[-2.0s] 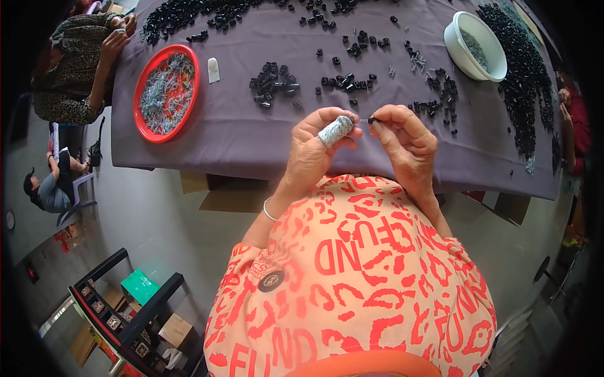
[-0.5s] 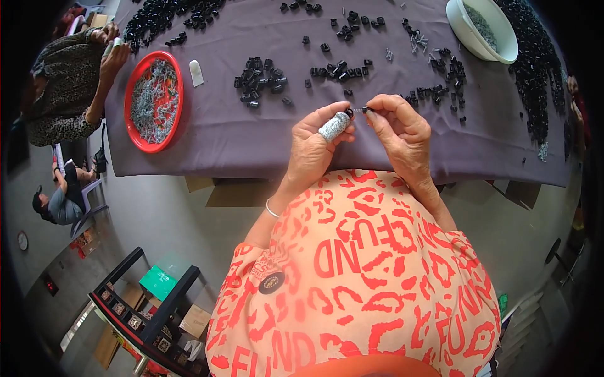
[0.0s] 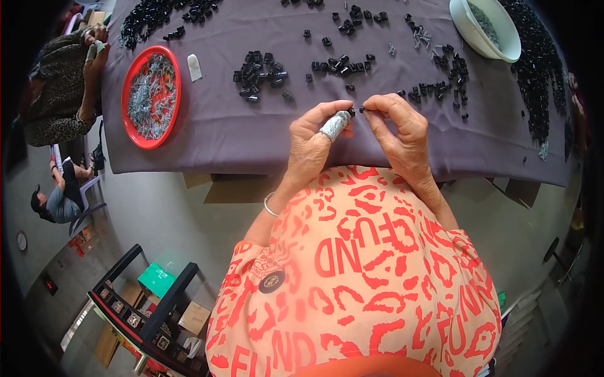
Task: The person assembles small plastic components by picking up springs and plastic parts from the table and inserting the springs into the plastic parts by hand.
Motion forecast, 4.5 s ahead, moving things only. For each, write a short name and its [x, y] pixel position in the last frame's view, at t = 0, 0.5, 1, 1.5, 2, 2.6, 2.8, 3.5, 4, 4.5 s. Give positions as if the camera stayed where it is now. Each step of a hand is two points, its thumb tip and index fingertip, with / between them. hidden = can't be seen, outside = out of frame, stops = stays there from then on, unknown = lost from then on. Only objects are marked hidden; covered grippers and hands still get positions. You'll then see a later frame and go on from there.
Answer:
left hand: [343, 121]/[348, 104] [345, 120]/[352, 106] [346, 123]/[345, 105] [347, 122]/[342, 105] [344, 124]/[339, 107] [345, 127]/[347, 116] [344, 127]/[347, 116] [343, 128]/[344, 114] [337, 122]/[342, 109] [332, 128]/[339, 116]
right hand: [370, 114]/[368, 105] [363, 119]/[363, 106] [362, 118]/[360, 112] [363, 118]/[359, 110] [364, 118]/[358, 110] [363, 121]/[358, 114] [363, 122]/[358, 112] [360, 124]/[357, 115] [355, 122]/[350, 112] [350, 124]/[346, 112]

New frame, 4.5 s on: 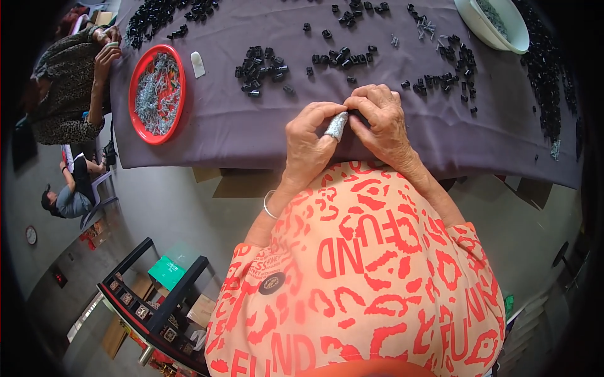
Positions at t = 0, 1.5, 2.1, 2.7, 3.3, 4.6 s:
left hand: [335, 122]/[342, 109] [347, 110]/[349, 104] [355, 115]/[354, 108] [352, 116]/[354, 111] [348, 115]/[347, 124] [299, 85]/[297, 79]
right hand: [354, 118]/[350, 105] [361, 115]/[357, 106] [367, 116]/[362, 106] [364, 121]/[362, 95] [324, 136]/[322, 98] [321, 76]/[316, 68]

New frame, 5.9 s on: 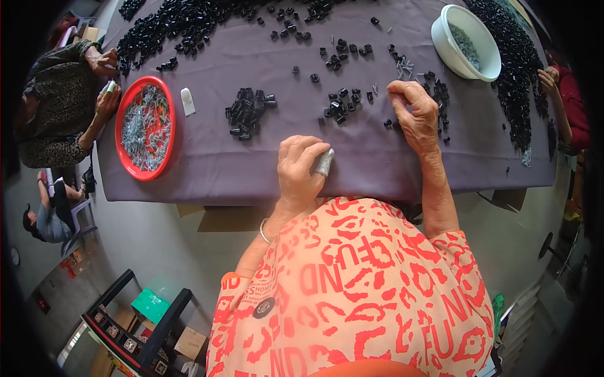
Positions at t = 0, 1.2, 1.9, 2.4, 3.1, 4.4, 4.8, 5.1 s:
small black plastic plunger: hidden [333, 133] [336, 143] [334, 149] [338, 150] [329, 145] [330, 157] [327, 155]
small metal spring: [388, 90] [345, 133] [341, 141] [339, 149] [341, 150] [333, 144] [334, 155] [330, 154]
left hand: [324, 155]/[324, 147] [324, 136]/[331, 129] [327, 148]/[330, 139] [326, 151]/[329, 148] [330, 150]/[336, 151] [321, 149]/[326, 144] [321, 161]/[326, 155] [317, 159]/[322, 152]
right hand: [392, 94]/[392, 87] [351, 135]/[353, 126] [347, 142]/[348, 135] [347, 151]/[345, 141] [346, 148]/[345, 144] [347, 123]/[339, 111] [321, 125]/[319, 110] [320, 123]/[316, 114]

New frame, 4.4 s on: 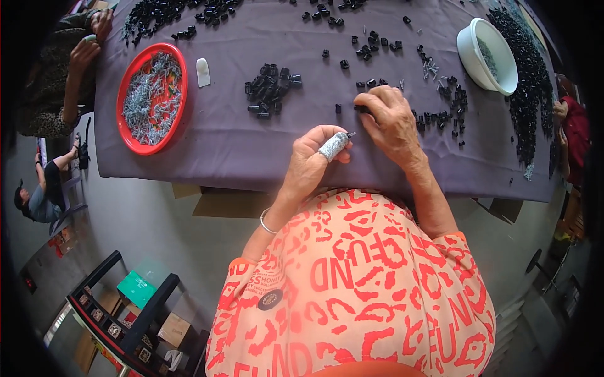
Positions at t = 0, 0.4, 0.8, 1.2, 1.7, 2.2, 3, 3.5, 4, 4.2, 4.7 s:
small black plastic plunger: [349, 135] [350, 147] [347, 145] [346, 140] [359, 145] [362, 146] [364, 143] [364, 144] hidden hidden hidden
small metal spring: [353, 134] [353, 146] [351, 144] [349, 139] [363, 144] [366, 145] hidden hidden hidden hidden hidden
black plastic cap: [338, 108] [338, 108] [343, 107] [369, 124] [374, 140] [371, 142] [365, 143] [365, 143] [363, 135] [360, 136] hidden
left hand: [341, 138]/[346, 134] [340, 151]/[346, 145] [336, 148]/[342, 141] [336, 143]/[342, 139] [350, 149]/[353, 144] [351, 153]/[354, 146] [355, 148]/[358, 142] [356, 151]/[360, 143] [351, 142]/[355, 130] [346, 140]/[347, 122] [353, 137]/[358, 132]
right hand: [367, 115]/[361, 102] [341, 114]/[342, 98] [341, 112]/[339, 101] [369, 132]/[369, 119] [377, 149]/[379, 136] [376, 149]/[376, 138] [372, 149]/[373, 140] [370, 150]/[371, 141] [370, 138]/[369, 127] stops

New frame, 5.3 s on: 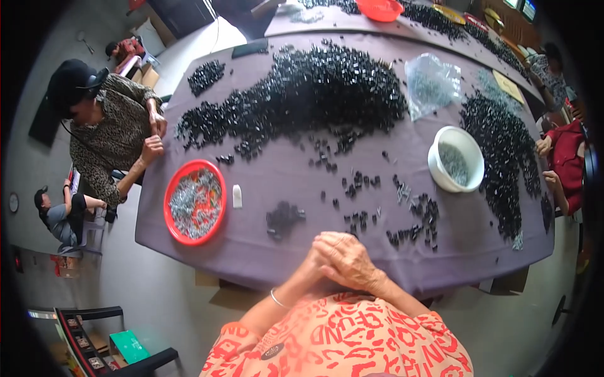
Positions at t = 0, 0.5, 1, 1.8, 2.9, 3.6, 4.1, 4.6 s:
small metal spring: hidden hidden hidden hidden [383, 211] [390, 220] [371, 247] [370, 248]
left hand: [342, 257]/[344, 247] [337, 263]/[340, 247] [342, 253]/[343, 244] [313, 239]/[310, 229] [338, 254]/[341, 246] [337, 254]/[340, 245] [352, 249]/[354, 241] [353, 249]/[355, 240]
right hand: [321, 267]/[318, 244] [319, 267]/[312, 244] [325, 256]/[325, 235] [381, 208]/[384, 206] [387, 214]/[387, 210] [394, 225]/[395, 221] [379, 250]/[376, 243] [374, 250]/[375, 243]

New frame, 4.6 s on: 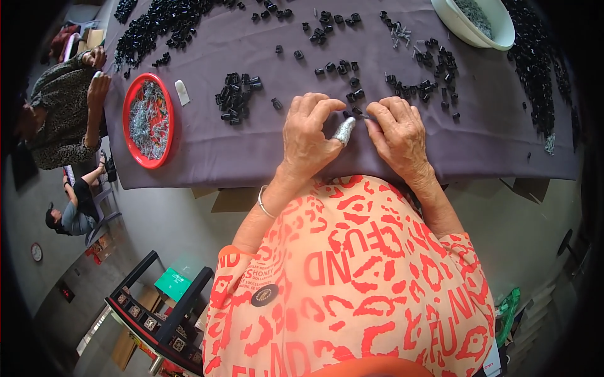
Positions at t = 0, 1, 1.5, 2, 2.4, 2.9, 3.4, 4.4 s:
small black plastic plunger: [346, 114] [332, 115] [335, 124] [331, 119] [329, 124] [340, 136] [340, 133] [327, 126]
small metal spring: [365, 117] [345, 118] [339, 125] [333, 122] [337, 122] [343, 135] [343, 133] [331, 122]
left hand: [342, 120]/[341, 107] [319, 116]/[331, 108] [323, 127]/[333, 118] [321, 126]/[328, 115] [317, 125]/[327, 118] [332, 140]/[339, 136] [332, 137]/[339, 132] [315, 134]/[324, 125]
right hand: [372, 120]/[371, 110] [353, 121]/[353, 116] [348, 127]/[346, 122] [342, 123]/[339, 120] [345, 123]/[344, 118] [349, 136]/[348, 131] [349, 137]/[347, 129] [352, 112]/[346, 95]

